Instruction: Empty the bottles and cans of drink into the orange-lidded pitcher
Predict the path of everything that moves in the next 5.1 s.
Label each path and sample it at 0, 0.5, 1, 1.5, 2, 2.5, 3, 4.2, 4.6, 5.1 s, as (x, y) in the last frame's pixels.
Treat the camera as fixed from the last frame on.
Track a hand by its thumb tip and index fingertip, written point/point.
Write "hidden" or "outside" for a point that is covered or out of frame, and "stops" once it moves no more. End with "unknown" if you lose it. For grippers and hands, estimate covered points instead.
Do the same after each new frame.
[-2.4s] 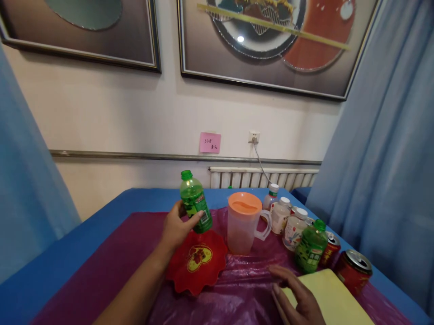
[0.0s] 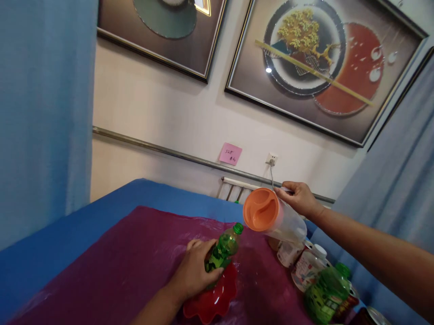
left hand: (218, 270)/(220, 243) (218, 272)/(220, 244) (218, 275)/(221, 246) (218, 274)/(222, 250) (218, 275)/(222, 250) (218, 275)/(222, 249) (218, 275)/(222, 251) (219, 275)/(221, 256) stops

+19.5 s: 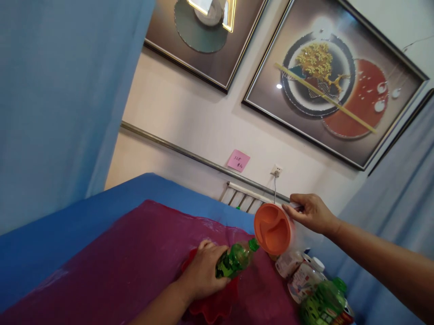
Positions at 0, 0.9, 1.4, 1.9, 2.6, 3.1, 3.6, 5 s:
green plastic bottle: (235, 260) (234, 260) (234, 260) (234, 261) (234, 261) (234, 262) (234, 261) (225, 246)
orange-lidded pitcher: (282, 228) (282, 228) (282, 229) (281, 227) (280, 228) (280, 228) (279, 226) (283, 260)
left hand: (227, 279)/(229, 264) (227, 278)/(228, 266) (227, 279)/(228, 266) (227, 280)/(229, 264) (227, 280)/(229, 266) (227, 280)/(230, 265) (227, 280)/(231, 261) (224, 256)/(221, 235)
right hand: (282, 207)/(300, 213) (282, 206)/(301, 213) (282, 207)/(301, 214) (281, 206)/(299, 213) (279, 208)/(298, 214) (280, 208)/(298, 214) (280, 208)/(297, 214) (309, 261)/(301, 275)

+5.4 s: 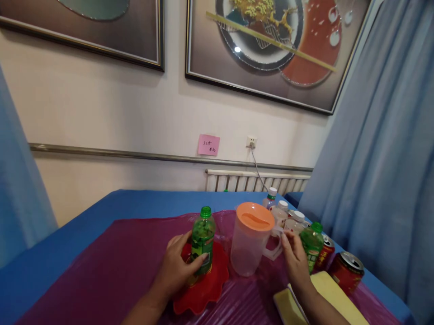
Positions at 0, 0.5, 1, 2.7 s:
green plastic bottle: (202, 241) (208, 243) (220, 258) (251, 273)
orange-lidded pitcher: (250, 240) (256, 229) stops
left hand: (202, 251)/(197, 233) (206, 256)/(200, 234) (217, 272)/(215, 244) (217, 283)/(218, 249)
right hand: (285, 237)/(282, 234) (271, 302)/(266, 285) (252, 324)/(247, 284) (248, 291)/(255, 254)

